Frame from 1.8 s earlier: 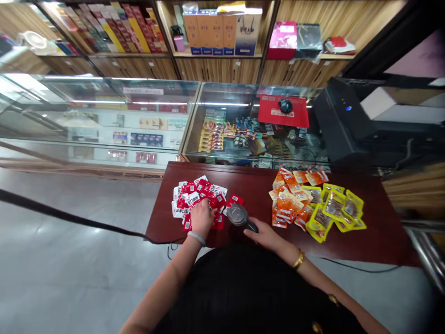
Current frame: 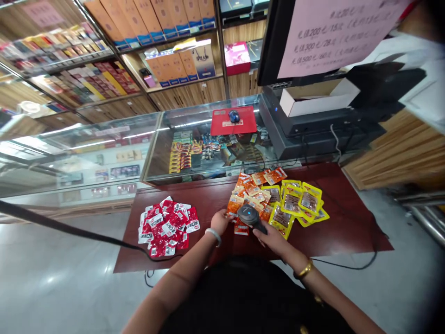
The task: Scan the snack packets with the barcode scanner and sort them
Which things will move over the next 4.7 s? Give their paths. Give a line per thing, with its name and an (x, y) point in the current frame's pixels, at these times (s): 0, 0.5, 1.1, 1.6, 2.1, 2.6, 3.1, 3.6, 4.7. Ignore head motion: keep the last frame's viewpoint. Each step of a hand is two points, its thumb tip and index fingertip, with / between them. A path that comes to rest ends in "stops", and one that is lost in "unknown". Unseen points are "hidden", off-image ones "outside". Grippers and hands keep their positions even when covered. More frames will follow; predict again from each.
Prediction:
handheld barcode scanner: (251, 218) (220, 207) (233, 214) (251, 215) (220, 210) (226, 214) (248, 220) (224, 219) (249, 227)
orange snack packet: (235, 204) (213, 204) (202, 194) stops
orange snack packet: hidden hidden hidden (241, 198) (215, 205) (197, 198) (193, 200) stops
orange snack packet: hidden hidden hidden hidden hidden hidden (241, 199) (211, 200) (195, 208)
left hand: (235, 217)/(234, 215) (215, 214)/(214, 213) (224, 207)/(225, 203) (242, 207)/(242, 207) (211, 211)/(209, 210) (208, 202)/(204, 198) (239, 203)/(236, 202) (208, 209)/(208, 210) (235, 222)/(234, 218)
right hand: (253, 230)/(252, 225) (221, 218)/(222, 215) (234, 225)/(234, 220) (251, 227)/(253, 227) (220, 222)/(222, 218) (226, 226)/(229, 226) (247, 231)/(249, 232) (225, 232)/(226, 229) (250, 240)/(251, 234)

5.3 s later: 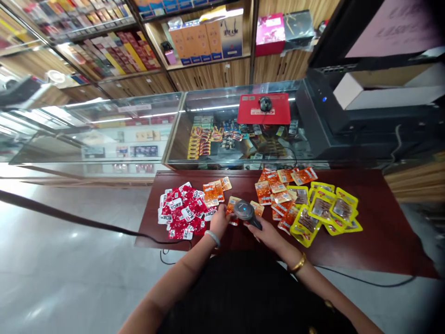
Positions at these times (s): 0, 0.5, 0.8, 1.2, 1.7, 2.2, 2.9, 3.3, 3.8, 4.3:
handheld barcode scanner: (246, 213) (237, 211) (263, 218) (262, 222) (239, 216) (257, 217) (261, 219) (234, 213) (248, 215) (274, 220)
orange snack packet: (233, 208) (218, 202) (215, 203) (215, 203) (215, 203) hidden hidden hidden hidden hidden
orange snack packet: (257, 209) (257, 209) (257, 209) (248, 209) (224, 209) (217, 197) (215, 199) hidden hidden hidden
orange snack packet: (263, 192) (263, 192) (263, 192) (263, 192) (263, 192) (263, 192) (248, 197) (223, 203) (221, 210) hidden
left hand: (231, 214)/(228, 209) (216, 208)/(212, 204) (249, 216)/(243, 207) (243, 218)/(238, 212) (226, 217)/(221, 212) (234, 204)/(231, 192) (239, 193)/(241, 196) (223, 200)/(224, 201) (211, 185)/(207, 180) (264, 183)/(256, 179)
right hand: (247, 226)/(246, 220) (239, 225)/(239, 222) (264, 231)/(263, 228) (264, 236)/(262, 230) (241, 230)/(241, 222) (259, 230)/(258, 224) (263, 232)/(261, 225) (237, 225)/(236, 219) (250, 228)/(249, 224) (275, 233)/(272, 230)

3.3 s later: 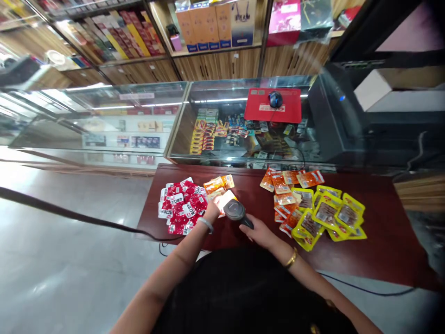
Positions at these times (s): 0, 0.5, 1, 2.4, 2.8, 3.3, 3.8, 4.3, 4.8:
handheld barcode scanner: (236, 212) (250, 216) (277, 222) (262, 216) (295, 219) (285, 222) (256, 224) (266, 226) (296, 233)
orange snack packet: (268, 182) (268, 182) (266, 178) (213, 193) stops
orange snack packet: hidden hidden hidden (278, 181) (279, 180) (261, 200) (230, 212) hidden hidden
left hand: (225, 198)/(226, 199) (214, 182)/(211, 177) (268, 184)/(260, 179) (251, 195)/(250, 190) (278, 182)/(271, 169) (257, 202)/(250, 194) (224, 215)/(216, 207) (236, 212)/(233, 198) (288, 195)/(272, 187)
right hand: (239, 226)/(239, 219) (253, 229)/(251, 225) (278, 236)/(274, 232) (264, 230)/(262, 224) (296, 232)/(292, 231) (288, 235)/(285, 232) (260, 239)/(257, 230) (270, 242)/(266, 234) (298, 248)/(293, 242)

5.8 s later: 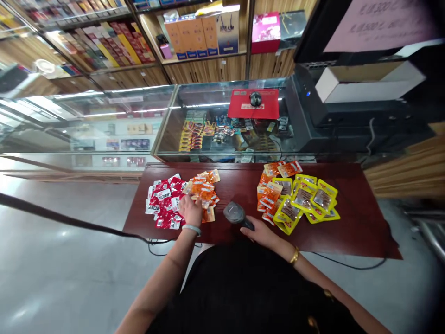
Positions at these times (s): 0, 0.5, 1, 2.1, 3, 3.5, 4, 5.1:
handheld barcode scanner: (236, 215) (269, 219) hidden (264, 211) (249, 204) (270, 215) (281, 216) (283, 211)
orange snack packet: hidden (267, 195) (263, 193) (212, 201) hidden hidden hidden hidden
orange snack packet: hidden hidden hidden (262, 195) (235, 197) (234, 185) stops
orange snack packet: hidden hidden hidden hidden (276, 201) (276, 201) (270, 201) (220, 189)
left hand: (203, 200)/(199, 195) (262, 199)/(259, 196) (257, 202)/(253, 197) (253, 200)/(253, 197) (233, 208)/(230, 204) (257, 207)/(259, 205) (260, 208)/(258, 207) (269, 200)/(267, 195)
right hand: (241, 230)/(240, 222) (269, 232)/(268, 224) unknown

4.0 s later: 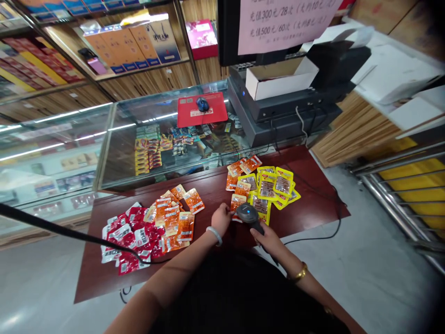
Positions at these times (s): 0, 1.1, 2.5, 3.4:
handheld barcode scanner: (249, 215) (249, 210) (218, 210) (233, 206)
orange snack packet: (238, 203) (186, 207) hidden hidden
orange snack packet: (232, 182) (232, 182) (232, 182) (221, 198)
left hand: (232, 212)/(229, 212) (237, 202)/(235, 197) (185, 213)/(176, 210) (219, 208)/(212, 202)
right hand: (250, 228)/(250, 226) (249, 222)/(251, 221) (222, 222)/(223, 217) (235, 217)/(235, 213)

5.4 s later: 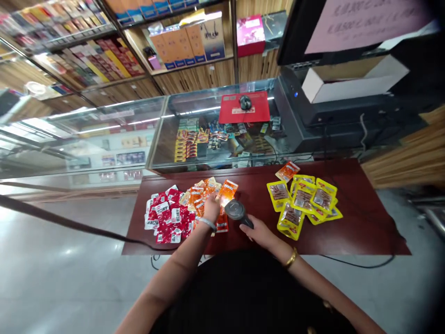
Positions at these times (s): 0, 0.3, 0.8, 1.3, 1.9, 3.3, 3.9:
handheld barcode scanner: (237, 212) (228, 218) (281, 205) (294, 203) (243, 211) hidden (259, 197)
orange snack packet: (227, 193) (198, 195) hidden hidden hidden hidden hidden
orange snack packet: (287, 172) (287, 172) (287, 172) (287, 170) (225, 196) (227, 197) hidden
yellow snack packet: (278, 194) (278, 194) (278, 194) (278, 194) (278, 194) (271, 199) (244, 194)
left hand: (221, 198)/(220, 196) (206, 198)/(199, 192) (271, 179)/(267, 174) (284, 176)/(279, 173) (226, 197)/(222, 198) (264, 200)/(260, 195) (237, 187)/(239, 183)
right hand: (240, 226)/(240, 221) (229, 233)/(231, 225) (282, 217)/(279, 213) (298, 213)/(291, 209) (245, 224)/(245, 218) unknown

